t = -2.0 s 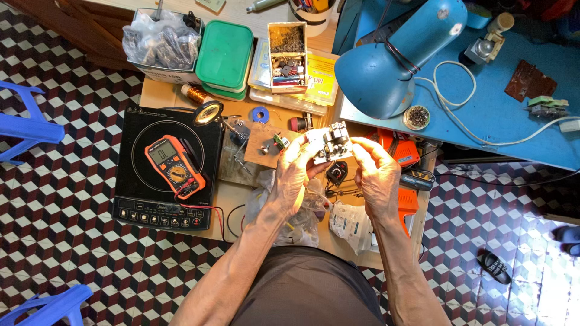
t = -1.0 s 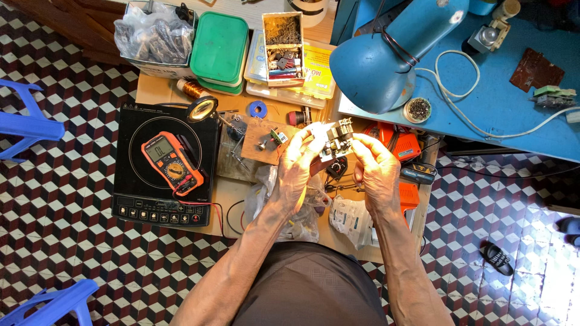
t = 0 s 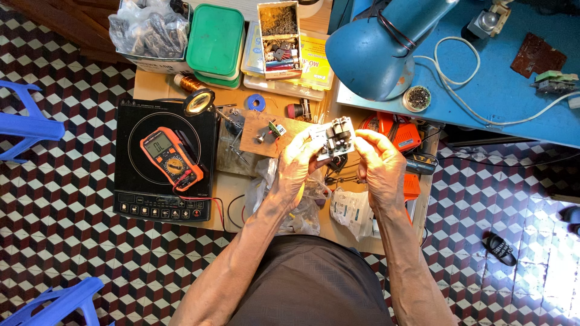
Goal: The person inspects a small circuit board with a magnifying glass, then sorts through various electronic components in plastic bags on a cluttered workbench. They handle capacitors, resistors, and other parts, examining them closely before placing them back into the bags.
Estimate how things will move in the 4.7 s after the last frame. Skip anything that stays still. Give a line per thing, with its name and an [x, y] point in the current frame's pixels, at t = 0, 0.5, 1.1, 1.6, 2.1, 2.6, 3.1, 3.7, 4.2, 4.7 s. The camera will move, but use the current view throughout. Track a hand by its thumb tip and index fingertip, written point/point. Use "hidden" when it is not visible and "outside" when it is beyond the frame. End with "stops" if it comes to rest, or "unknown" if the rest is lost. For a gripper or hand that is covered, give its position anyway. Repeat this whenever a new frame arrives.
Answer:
small circuit board: [333, 139] [335, 141] [335, 145] [332, 150] [332, 151] [332, 155] stops
left hand: [317, 139]/[325, 126] [317, 144]/[324, 131] [324, 152]/[320, 141] [323, 156]/[324, 143] [326, 159]/[323, 146] [327, 160]/[324, 150] [336, 162]/[325, 139] [332, 166]/[321, 137] stops
right hand: [359, 142]/[357, 133] [363, 143]/[359, 135] [351, 145]/[347, 136] [347, 148]/[341, 140] [347, 149]/[343, 140] [346, 151]/[340, 141] [344, 164]/[352, 135] [342, 167]/[353, 133] [342, 159]/[342, 145] [345, 158]/[341, 147]

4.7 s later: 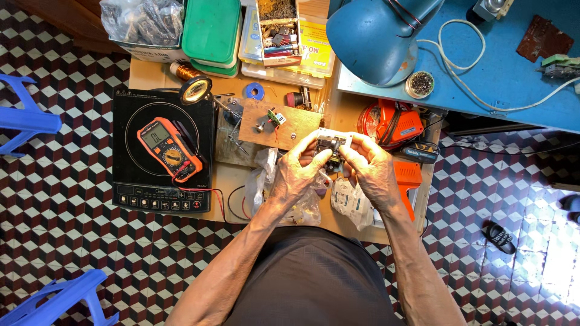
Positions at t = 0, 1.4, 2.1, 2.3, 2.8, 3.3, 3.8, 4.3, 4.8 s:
small circuit board: [333, 147] [328, 144] [316, 140] [320, 138] [325, 138] [324, 136] [320, 138] [319, 137] [313, 110]
left hand: [328, 156]/[319, 131] [330, 154]/[316, 125] [312, 136]/[309, 127] [315, 137]/[310, 125] [323, 144]/[313, 126] [320, 143]/[313, 124] [317, 141]/[308, 126] [316, 143]/[308, 127] [303, 108]/[300, 93]
right hand: [344, 149]/[340, 138] [345, 153]/[340, 139] [339, 154]/[333, 148] [341, 151]/[336, 145] [346, 146]/[339, 147] [349, 145]/[339, 144] [343, 149]/[334, 145] [340, 148]/[334, 142] [332, 116]/[327, 111]

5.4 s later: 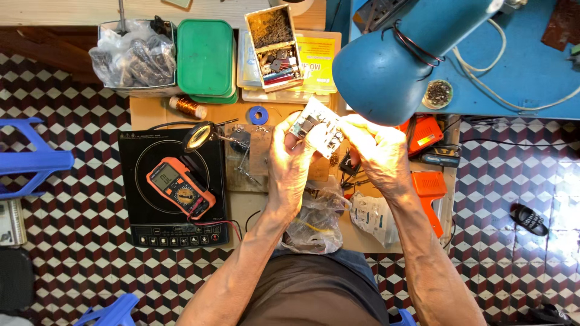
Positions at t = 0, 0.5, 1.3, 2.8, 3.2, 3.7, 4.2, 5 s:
small circuit board: [317, 127] [322, 126] [328, 132] [255, 218] [300, 193] [301, 186] [314, 185] [323, 177]
small white-capped part: hidden hidden hidden [435, 102] [456, 67] stops
left hand: [314, 135]/[301, 116] [319, 137]/[302, 114] [324, 136]/[313, 117] [229, 224]/[240, 214] [282, 203]/[286, 189] [290, 195]/[289, 182] [304, 192]/[307, 181] [316, 184]/[315, 174]
right hand: [346, 129]/[338, 122] [351, 130]/[346, 142] [358, 134]/[349, 133] [424, 107]/[428, 94] [466, 74]/[479, 50] [448, 176]/[460, 167] [389, 203]/[396, 190] [379, 195]/[380, 195]

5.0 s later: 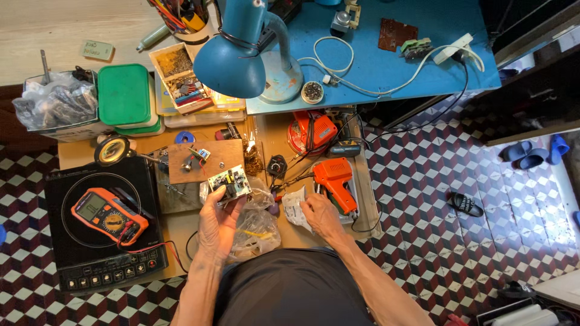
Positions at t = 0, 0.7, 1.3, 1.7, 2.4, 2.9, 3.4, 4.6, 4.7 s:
small circuit board: [229, 184] [228, 211] [86, 266] [37, 251] outside [163, 153] [204, 143] [209, 140] [206, 139]
black magnifying glass with clip stand: [112, 150] [112, 150] [112, 150] [137, 162] [46, 169] [206, 178] [215, 135] [196, 126] [197, 126]
left hand: [221, 189]/[224, 183] [219, 215]/[223, 210] [75, 277]/[88, 258] [24, 260]/[36, 247] outside [157, 156]/[165, 146] [197, 145]/[202, 139] [203, 141]/[214, 135] [202, 139]/[216, 134]
right hand: [303, 206]/[307, 207] [278, 168]/[273, 167] [138, 180]/[142, 167] [153, 168]/[156, 166] [56, 195]/[47, 197] [217, 214]/[216, 210] [242, 176]/[246, 162] [239, 165]/[241, 148] [239, 165]/[241, 149]

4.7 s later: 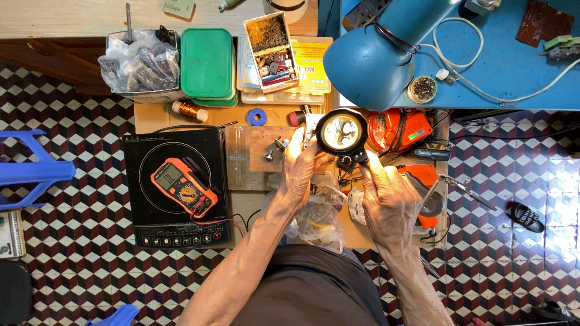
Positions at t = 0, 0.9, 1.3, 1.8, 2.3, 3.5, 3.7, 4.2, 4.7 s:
small circuit board: [319, 129] [318, 125] [318, 125] [318, 126] [317, 126] [325, 126] [323, 118] [329, 113] [327, 112]
black magnifying glass with clip stand: [342, 132] [341, 130] [341, 130] [341, 131] [341, 131] [386, 145] [383, 144] [343, 132] [323, 135]
left hand: [321, 133]/[327, 123] [320, 130]/[322, 120] [322, 131]/[321, 120] [321, 133]/[321, 120] [321, 133]/[321, 121] [331, 130]/[320, 110] [325, 126]/[327, 110] [320, 115]/[322, 105] [315, 120]/[324, 108]
right hand: [363, 172]/[370, 154] [361, 168]/[368, 151] [361, 169]/[367, 150] [360, 169]/[367, 148] [360, 169]/[366, 150] [385, 184]/[390, 176] [382, 184]/[387, 174] [357, 176]/[360, 157] [347, 176]/[351, 157]

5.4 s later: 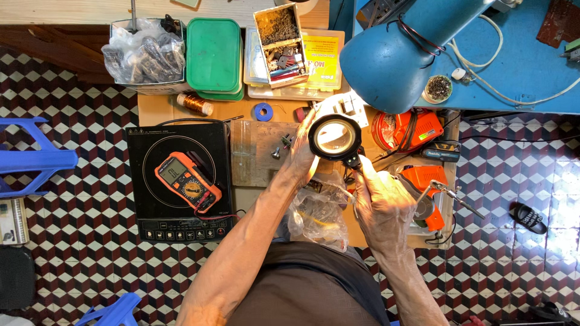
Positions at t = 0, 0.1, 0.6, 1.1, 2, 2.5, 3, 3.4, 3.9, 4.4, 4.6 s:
small circuit board: [343, 112] [344, 112] [340, 108] [345, 108] [351, 108] [353, 109] stops
black magnifying glass with clip stand: [334, 138] [335, 138] [338, 136] [339, 135] [344, 133] stops
left hand: [329, 115]/[339, 104] [328, 114]/[339, 105] [324, 112]/[337, 98] [331, 106]/[345, 96] [335, 102]/[351, 98] [335, 101]/[351, 100] [337, 104]/[350, 100] [338, 109]/[352, 101] [339, 111]/[350, 101] [340, 109]/[354, 105] [339, 111]/[354, 106]

